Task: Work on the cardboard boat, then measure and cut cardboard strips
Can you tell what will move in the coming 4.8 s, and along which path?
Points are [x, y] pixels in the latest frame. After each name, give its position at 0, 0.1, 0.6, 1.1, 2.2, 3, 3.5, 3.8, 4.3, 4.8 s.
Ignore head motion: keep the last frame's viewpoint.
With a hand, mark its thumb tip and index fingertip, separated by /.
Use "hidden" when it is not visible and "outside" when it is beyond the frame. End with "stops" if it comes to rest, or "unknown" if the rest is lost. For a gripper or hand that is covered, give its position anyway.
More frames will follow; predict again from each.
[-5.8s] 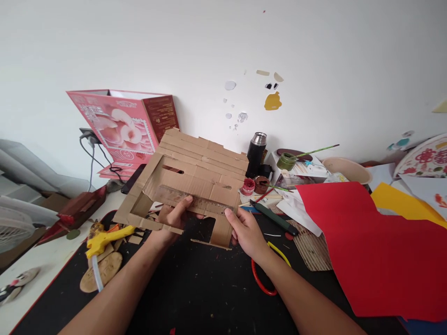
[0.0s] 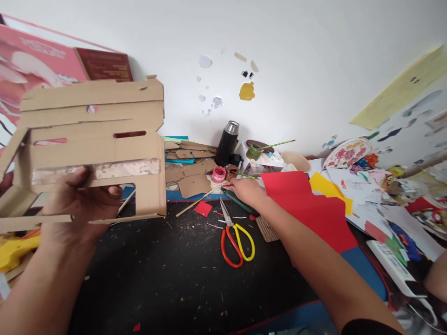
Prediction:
brown cardboard sheet with cutouts: [89, 147] [91, 146] [105, 152] hidden [129, 163] [159, 172] stops
metal ruler: [96, 172] [98, 171] [108, 174] hidden [137, 183] [162, 191] stops
red pencil: [227, 185] [227, 185] [224, 190] [203, 217] [216, 188] [221, 197] stops
left hand: [97, 166]/[89, 168] [98, 166]/[88, 167] [107, 174]/[100, 173] unknown
right hand: [232, 186]/[232, 183] [233, 185]/[234, 183] [221, 192]/[221, 188] [203, 227]/[204, 221] [202, 184]/[200, 190] [202, 193]/[204, 204] [203, 192]/[205, 202] [202, 193]/[204, 202] [203, 192]/[206, 203] [203, 192]/[201, 200]

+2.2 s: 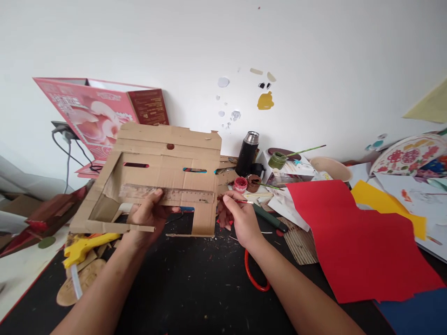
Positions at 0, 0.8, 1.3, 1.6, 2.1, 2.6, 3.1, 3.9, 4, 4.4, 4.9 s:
brown cardboard sheet with cutouts: [161, 177] [184, 184] stops
metal ruler: [166, 195] [187, 202] stops
red pencil: [236, 200] [242, 209] stops
left hand: [164, 189]/[159, 186] [184, 196]/[186, 195] [179, 195]/[187, 191] [184, 195]/[188, 195] [182, 195]/[182, 193] [181, 195]/[182, 194] [181, 194]/[182, 197] [181, 194]/[183, 194] [181, 194]/[183, 193] [181, 194]/[184, 195] [181, 195]/[180, 193]
right hand: [223, 196]/[221, 201] [222, 205]/[225, 215] [224, 204]/[226, 214] [223, 205]/[225, 214] [224, 204]/[227, 214] [224, 204]/[223, 212] [229, 200]/[230, 216] stops

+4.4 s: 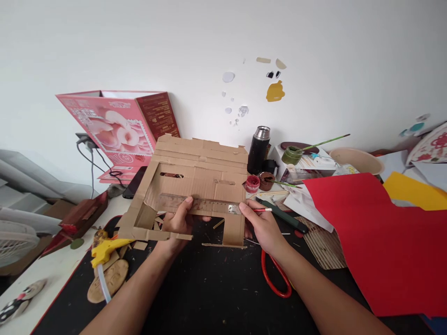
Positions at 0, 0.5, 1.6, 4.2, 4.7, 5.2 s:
brown cardboard sheet with cutouts: [194, 186] [194, 185] [194, 187] [136, 160] [143, 164] [159, 161]
metal ruler: [200, 205] [199, 204] [201, 205] [244, 169] [179, 266] [186, 272]
red pencil: [257, 210] [257, 209] [255, 212] [257, 197] [234, 240] [233, 247]
left hand: [193, 196]/[196, 196] [193, 197]/[192, 195] [195, 196]/[193, 196] [111, 183]/[112, 170] [123, 180]/[129, 171] [148, 181]/[149, 175]
right hand: [239, 203]/[241, 217] [240, 203]/[243, 217] [234, 207]/[239, 218] [260, 189]/[256, 195] [222, 249]/[220, 255] [224, 248]/[211, 244]

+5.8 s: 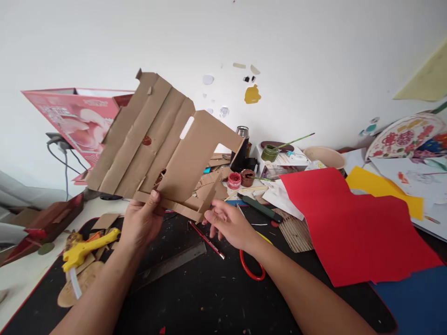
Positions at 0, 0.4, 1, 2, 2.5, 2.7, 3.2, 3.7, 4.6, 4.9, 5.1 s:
brown cardboard sheet with cutouts: [166, 149] [167, 155] [165, 157] [108, 155] [118, 155] [122, 155] [130, 156] [132, 160] [159, 163] stops
scissors with red and yellow handles: [252, 251] [252, 251] [252, 251] [252, 251] [250, 245] [251, 245] [259, 243] [224, 257] [170, 278] [179, 258] [173, 267]
left hand: [163, 189]/[160, 172] [167, 198]/[165, 183] unknown
right hand: [202, 212]/[203, 213] [209, 206]/[208, 204] [211, 208]/[203, 201] [250, 229]/[248, 222] [261, 260]/[253, 239] [264, 258]/[256, 249] [267, 252]/[263, 240] [237, 265]/[233, 242] [171, 265]/[188, 262] [187, 244]/[186, 241] [183, 250]/[173, 244]

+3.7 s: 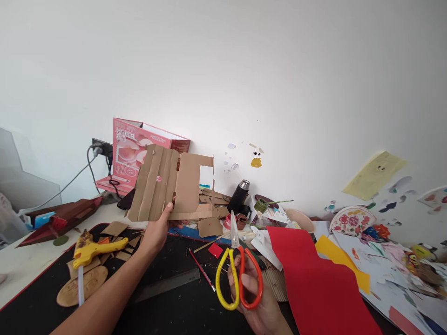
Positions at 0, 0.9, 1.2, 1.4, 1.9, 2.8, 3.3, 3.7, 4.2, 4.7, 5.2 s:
brown cardboard sheet with cutouts: [171, 184] [187, 192] [187, 191] [185, 191] [181, 190] [184, 191] [187, 193] [194, 193] [199, 197] stops
scissors with red and yellow handles: [237, 263] [200, 273] [203, 263] [197, 269] [210, 275] [206, 284] [212, 273] [211, 266] [214, 264] stops
left hand: [175, 202]/[176, 195] [177, 203]/[186, 200] [179, 205]/[187, 199] [178, 204]/[186, 198] [172, 200]/[182, 195] [176, 203]/[186, 197] [180, 205]/[189, 200] [189, 214]/[192, 206] [174, 202]/[187, 199] [182, 210]/[182, 200] [181, 209]/[181, 198]
right hand: [241, 275]/[234, 265] [196, 267]/[197, 276] [204, 257]/[194, 260] [202, 261]/[182, 260] [217, 273]/[192, 267] [203, 272]/[184, 279] [206, 259]/[193, 268] [204, 251]/[196, 261] [210, 248]/[198, 259] [215, 249]/[200, 258] [220, 248]/[195, 256]

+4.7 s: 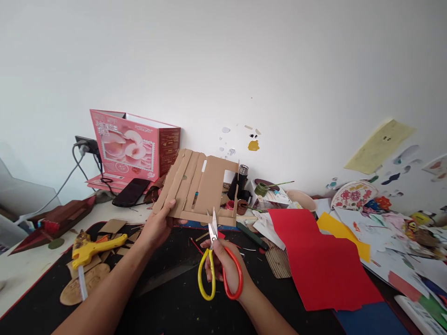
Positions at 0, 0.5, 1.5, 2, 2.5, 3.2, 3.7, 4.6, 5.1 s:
brown cardboard sheet with cutouts: [199, 187] [198, 185] [191, 179] [188, 175] [198, 175] [199, 176] [197, 175] [182, 173] [184, 177]
scissors with red and yellow handles: [218, 255] [217, 254] [210, 254] [199, 254] [197, 252] [198, 251] [197, 249] [196, 251] [218, 246]
left hand: [178, 201]/[177, 191] [176, 200]/[176, 190] [172, 197]/[171, 187] [171, 200]/[173, 195] [184, 211]/[186, 219] [186, 212]/[192, 208] [185, 211]/[190, 211] [175, 206]/[181, 203] unknown
right hand: [215, 237]/[201, 247] [220, 236]/[196, 245] [210, 242]/[189, 246] [188, 245]/[181, 246] [176, 251]/[183, 250] [178, 245]/[182, 252] [183, 241]/[183, 252] [180, 241]/[186, 255] [210, 229]/[202, 239]

